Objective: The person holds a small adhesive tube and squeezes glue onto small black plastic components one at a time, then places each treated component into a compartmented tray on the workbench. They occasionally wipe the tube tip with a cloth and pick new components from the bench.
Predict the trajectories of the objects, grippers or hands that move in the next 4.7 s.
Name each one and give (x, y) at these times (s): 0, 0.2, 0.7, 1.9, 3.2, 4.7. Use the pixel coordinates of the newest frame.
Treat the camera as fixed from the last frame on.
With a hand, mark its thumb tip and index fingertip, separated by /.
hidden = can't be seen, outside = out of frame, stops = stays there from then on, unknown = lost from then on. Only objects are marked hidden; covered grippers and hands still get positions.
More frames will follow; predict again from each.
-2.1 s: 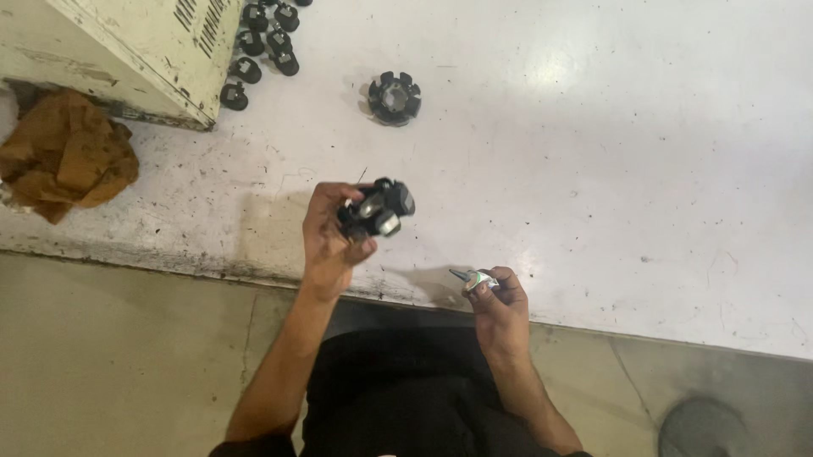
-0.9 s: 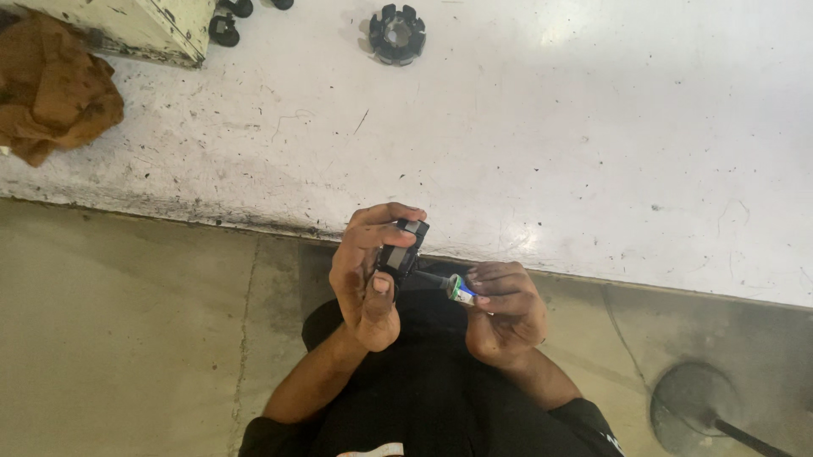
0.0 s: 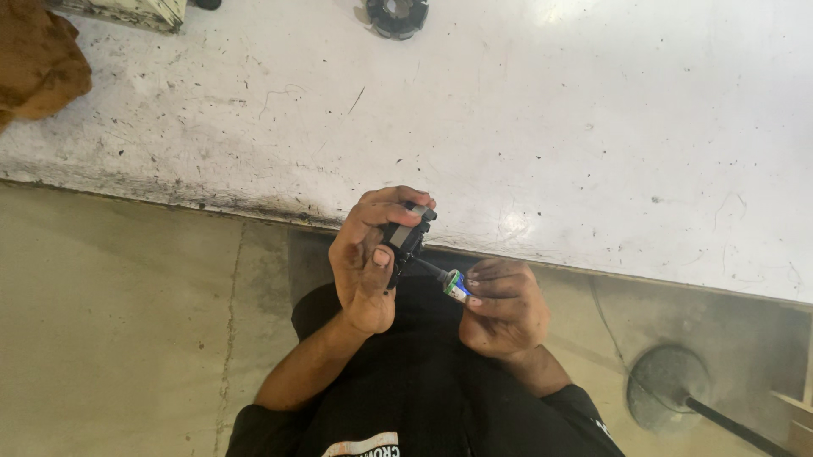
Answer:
small adhesive tube: (455, 284) (454, 284) (462, 282) (477, 246) (487, 241) (456, 297)
black ring-shaped stator: (404, 239) (396, 239) (401, 242) (289, 101) (318, 86) (318, 86)
black ring-shaped stator: (396, 11) (396, 11) (396, 11) (396, 11) (413, 148) (409, 243)
left hand: (383, 251)/(411, 220) (358, 243)/(385, 204) (358, 226)/(395, 199) (261, 75)/(273, 68) (402, 165)/(396, 105) (398, 258)/(422, 222)
right hand: (468, 285)/(478, 299) (469, 282)/(477, 298) (475, 282)/(485, 298) (481, 252)/(503, 247) (492, 247)/(510, 244) (466, 302)/(480, 318)

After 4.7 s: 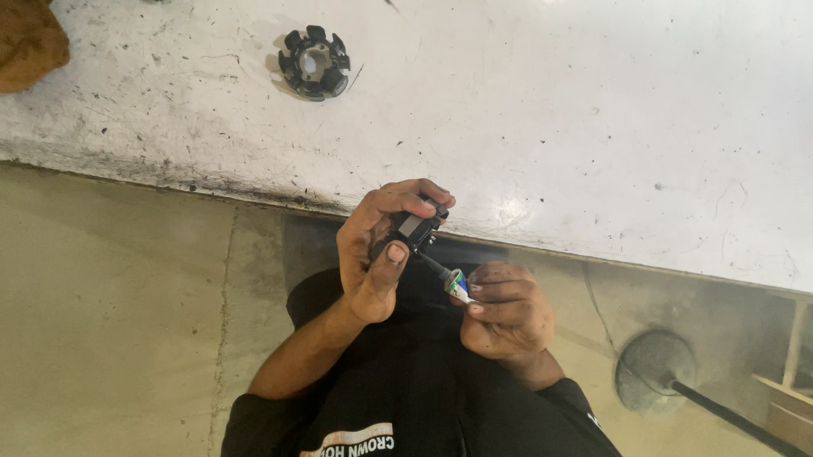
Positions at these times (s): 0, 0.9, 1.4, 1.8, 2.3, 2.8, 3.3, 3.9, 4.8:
small adhesive tube: (456, 284) (471, 281) (460, 280) (458, 279) (487, 271) (467, 259) (456, 252) (449, 246) (454, 241)
black ring-shaped stator: (314, 62) (314, 62) (314, 62) (314, 62) (314, 62) (314, 62) (314, 62) (321, 62) (449, 37)
black ring-shaped stator: (413, 230) (404, 231) (406, 233) (405, 231) (262, 131) (258, 84) (251, 85) (266, 72) (409, 57)
left hand: (400, 245)/(424, 208) (357, 218)/(402, 185) (362, 216)/(403, 188) (359, 210)/(404, 189) (210, 117)/(234, 93) (222, 54)/(225, 41) (300, 105)/(213, 53) (329, 92)/(240, 17) (437, 87)/outside
right hand: (466, 289)/(481, 306) (465, 282)/(498, 298) (467, 283)/(486, 293) (457, 278)/(484, 291) (485, 275)/(515, 283) (467, 265)/(491, 268) (458, 259)/(479, 259) (451, 255)/(470, 253) (455, 248)/(473, 246)

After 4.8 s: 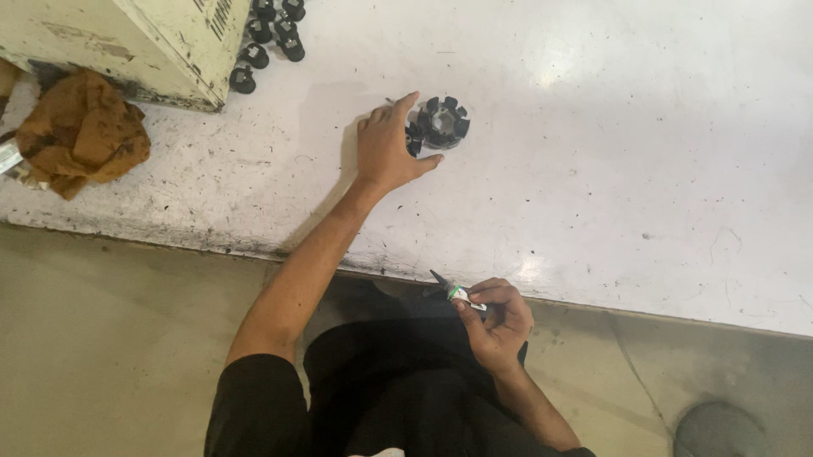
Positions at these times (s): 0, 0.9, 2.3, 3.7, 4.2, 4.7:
small adhesive tube: (459, 294) (515, 303) (429, 281) (313, 241) (323, 269) (315, 257)
black ring-shaped stator: (442, 122) (568, 155) (592, 151) (503, 14) hidden hidden
black ring-shaped stator: (412, 138) hidden (578, 198) stops
left hand: (438, 161)/(413, 93) (553, 144)/(543, 141) (427, 285)/(424, 277) (314, 242)/(305, 243) (317, 269)/(315, 272) (316, 256)/(309, 259)
right hand: (461, 301)/(477, 298) (518, 309)/(536, 313) (458, 294)/(469, 283) (489, 34)/outside unknown

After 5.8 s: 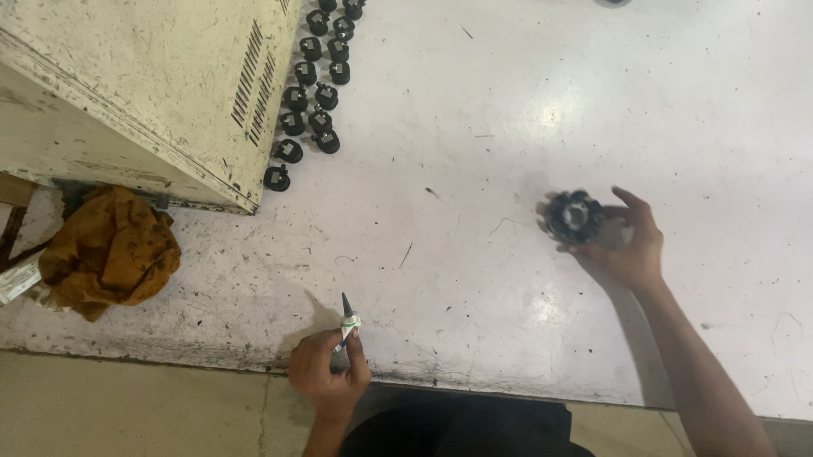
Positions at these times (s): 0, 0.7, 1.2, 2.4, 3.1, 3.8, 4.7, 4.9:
small adhesive tube: (349, 326) (356, 351) (366, 362) (357, 318) (335, 303) (320, 305) stops
black ring-shaped stator: (573, 217) (400, 40) (405, 8) (282, 228) stops
left hand: (351, 330)/(344, 335) (357, 352)/(351, 354) (368, 366)/(361, 367) (358, 324)/(352, 329) (337, 309)/(330, 313) (324, 308)/(315, 314) stops
right hand: (572, 250)/(621, 190) (401, 71)/(432, 4) (406, 31)/outside (346, 242)/(358, 180) (515, 314)/(533, 301) (510, 342)/(524, 335) (508, 343)/(519, 338) (508, 343)/(518, 339)

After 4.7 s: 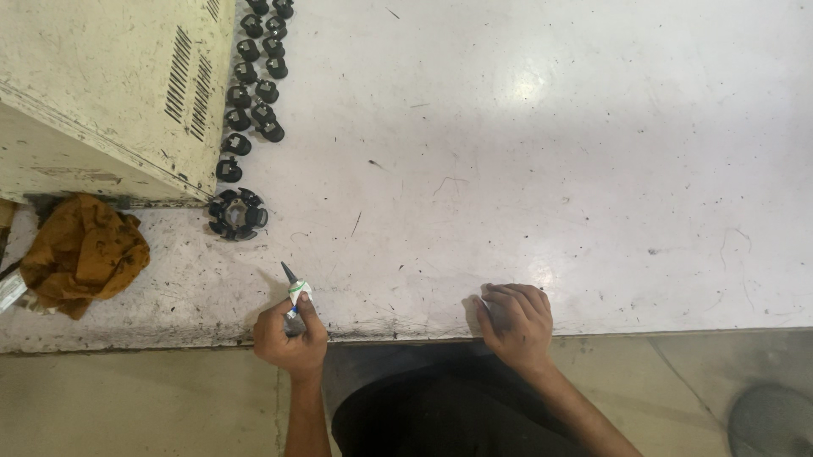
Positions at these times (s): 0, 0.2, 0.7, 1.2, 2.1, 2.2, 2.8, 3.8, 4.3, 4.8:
small adhesive tube: (299, 292) (299, 292) (300, 291) (300, 291) (299, 286) (300, 287) (297, 287) (297, 286) (315, 285) (310, 298)
clear compartmented tray: hidden hidden hidden hidden (415, 30) (415, 30) (500, 131) (468, 179) stops
small black plastic component: (272, 131) (272, 131) (272, 131) (272, 131) (272, 131) (272, 131) (272, 131) (272, 131) (272, 131) (286, 140)
left hand: (302, 294)/(296, 301) (303, 294)/(297, 301) (304, 294)/(297, 302) (302, 295)/(297, 300) (302, 291)/(297, 297) (302, 290)/(296, 297) (300, 289)/(293, 297) (300, 289)/(293, 295) (320, 288)/(312, 293) (311, 302)/(305, 309)
right hand: (479, 302)/(488, 295) (480, 302)/(488, 296) (480, 301)/(488, 295) (479, 300)/(488, 294) (476, 297)/(483, 287) (473, 282)/(481, 267) (482, 272)/(507, 253) (415, 357)/(414, 346) (296, 149)/(316, 116) (290, 147)/(305, 136)

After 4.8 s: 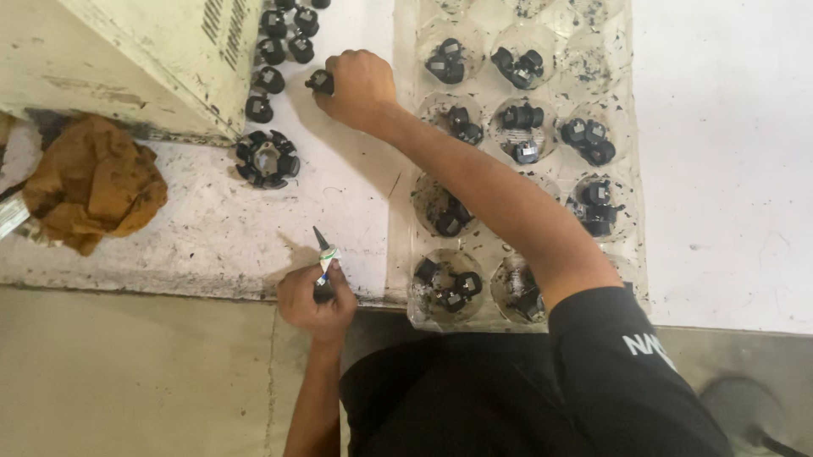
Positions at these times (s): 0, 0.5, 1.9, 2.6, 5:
small adhesive tube: (329, 258) (323, 262) (333, 263) (315, 264) (339, 273)
small black plastic component: (320, 83) (598, 63) (585, 51) stops
small black plastic component: (301, 49) (301, 49) (321, 88) (609, 65) (594, 77)
left hand: (330, 261)/(324, 268) (326, 264)/(319, 272) (334, 265)/(328, 273) (318, 265)/(310, 275) (340, 275)/(333, 284)
right hand: (317, 91)/(334, 82) (581, 77)/(606, 61) (340, 93)/(329, 82) (602, 77)/(617, 62) unknown

